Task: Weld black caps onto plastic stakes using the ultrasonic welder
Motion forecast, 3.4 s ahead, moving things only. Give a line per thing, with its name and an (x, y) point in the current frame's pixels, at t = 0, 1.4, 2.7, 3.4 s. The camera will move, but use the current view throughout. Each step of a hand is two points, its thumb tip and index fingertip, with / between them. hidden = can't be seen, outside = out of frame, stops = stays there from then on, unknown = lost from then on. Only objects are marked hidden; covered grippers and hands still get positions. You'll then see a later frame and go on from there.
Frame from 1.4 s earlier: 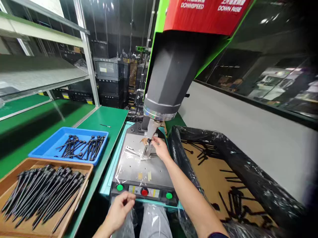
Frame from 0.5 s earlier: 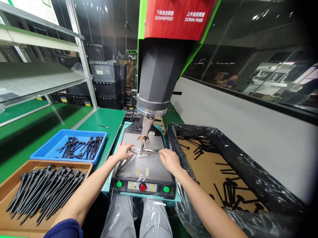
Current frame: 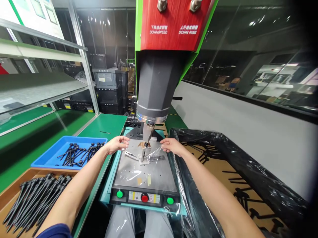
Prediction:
clear plastic film sheet: (143, 169) (143, 151) (146, 149) (145, 160)
left hand: (128, 147)/(128, 140) (132, 129)/(127, 132) (132, 133)/(129, 135) (108, 184)/(106, 182)
right hand: (160, 146)/(160, 143) (155, 133)/(158, 136) unknown

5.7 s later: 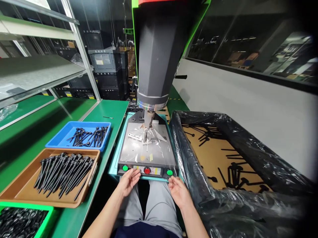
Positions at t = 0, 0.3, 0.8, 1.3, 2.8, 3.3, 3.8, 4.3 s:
clear plastic film sheet: (148, 153) (148, 153) (148, 166) (144, 180) (140, 175) (141, 171) (143, 171) (144, 169)
left hand: (133, 168)/(135, 169) (126, 165)/(126, 164) (122, 190)/(122, 189) (118, 206)/(117, 202) (112, 188)/(108, 183) (125, 148)/(122, 149) (124, 142)/(122, 143) (126, 143)/(122, 140)

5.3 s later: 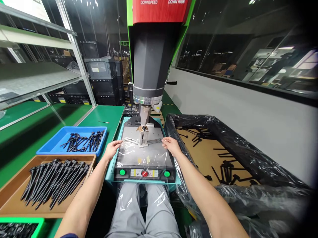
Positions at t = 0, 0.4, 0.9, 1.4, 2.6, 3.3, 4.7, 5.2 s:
clear plastic film sheet: (143, 175) (142, 178) (143, 178) (142, 179) (148, 187) (145, 185) stops
left hand: (122, 144)/(122, 141) (122, 145)/(121, 139) (120, 151)/(120, 143) (121, 151)/(122, 146) (133, 159)/(131, 151) (136, 161)/(132, 152) (136, 207)/(134, 191) (134, 219)/(135, 207)
right hand: (162, 140)/(163, 140) (162, 143)/(161, 138) (167, 147)/(165, 139) (166, 147)/(165, 143) (171, 179)/(172, 183) (170, 177)/(171, 175) (150, 137)/(149, 134) (146, 128)/(145, 126)

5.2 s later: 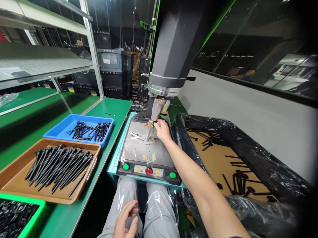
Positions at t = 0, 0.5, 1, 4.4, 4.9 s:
black plastic stake with cap: (154, 124) (156, 150) (151, 169) hidden hidden
left hand: (135, 216)/(136, 203) (138, 196)/(139, 184) (149, 176)/(150, 175) unknown
right hand: (155, 124)/(154, 121) (160, 157)/(157, 149) (151, 173)/(151, 165) unknown

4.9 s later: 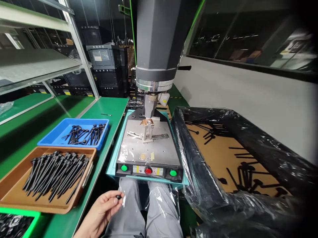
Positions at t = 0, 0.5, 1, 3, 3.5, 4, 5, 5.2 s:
clear plastic film sheet: (148, 184) (148, 184) (148, 184) (148, 184) (148, 184) (148, 184) (147, 175) (147, 175)
black plastic stake: hidden (195, 208) (145, 196) (150, 127) stops
small black cap: (118, 197) (133, 188) (144, 187) (151, 121) (148, 120) stops
left hand: (119, 199)/(119, 194) (133, 189)/(132, 183) (142, 193)/(141, 185) (150, 125)/(151, 122) (148, 121)/(148, 121) (138, 121)/(140, 118) (127, 141)/(124, 138) (127, 142)/(124, 137)

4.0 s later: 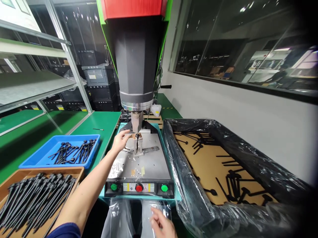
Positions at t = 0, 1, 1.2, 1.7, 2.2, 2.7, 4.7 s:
clear plastic film sheet: (139, 197) (139, 193) (139, 193) (137, 182) (139, 150) (140, 141) (139, 153)
left hand: (128, 136)/(130, 133) (118, 157)/(115, 153) (118, 158)/(116, 152) (112, 146)/(112, 141) (115, 126)/(114, 124) (121, 121)/(119, 121) (105, 194)/(101, 190)
right hand: (153, 214)/(150, 206) (157, 152)/(158, 153) (156, 153)/(157, 155) (156, 142)/(161, 140) (156, 125)/(159, 123) (157, 125)/(158, 123) (170, 193)/(176, 186)

